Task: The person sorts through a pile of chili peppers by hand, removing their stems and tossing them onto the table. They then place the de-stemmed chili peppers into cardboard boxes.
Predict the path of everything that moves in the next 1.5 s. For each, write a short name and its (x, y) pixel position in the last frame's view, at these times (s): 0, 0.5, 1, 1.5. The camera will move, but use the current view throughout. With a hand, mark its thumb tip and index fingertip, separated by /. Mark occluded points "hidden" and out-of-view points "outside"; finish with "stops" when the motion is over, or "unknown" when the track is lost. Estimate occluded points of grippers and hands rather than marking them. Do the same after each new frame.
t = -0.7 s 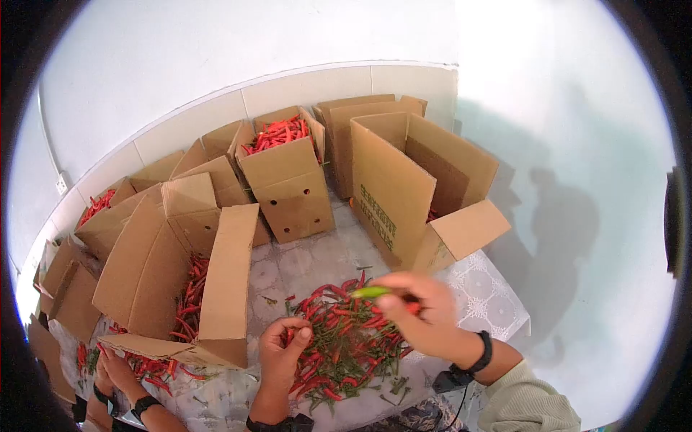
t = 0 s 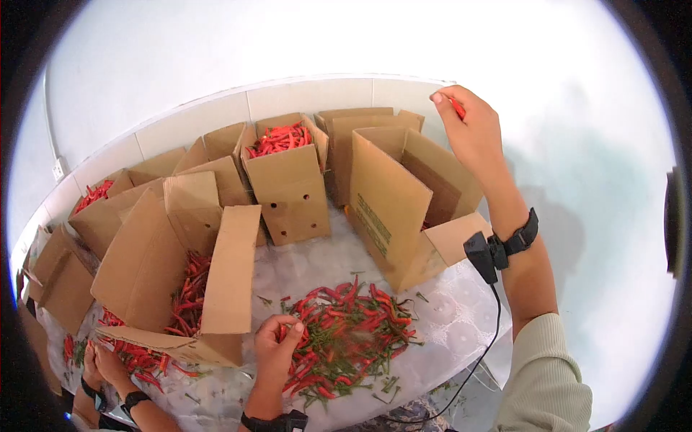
bunch of red chili peppers: (282, 333) (284, 338) (286, 343) (302, 331)
left hand: (300, 326)/(297, 326) (284, 317)/(284, 317) (287, 318)/(296, 321) (316, 327)/(316, 321)
right hand: (435, 96)/(435, 97) (415, 229)/(420, 226) (361, 296)/(353, 289) (334, 329)/(334, 324)

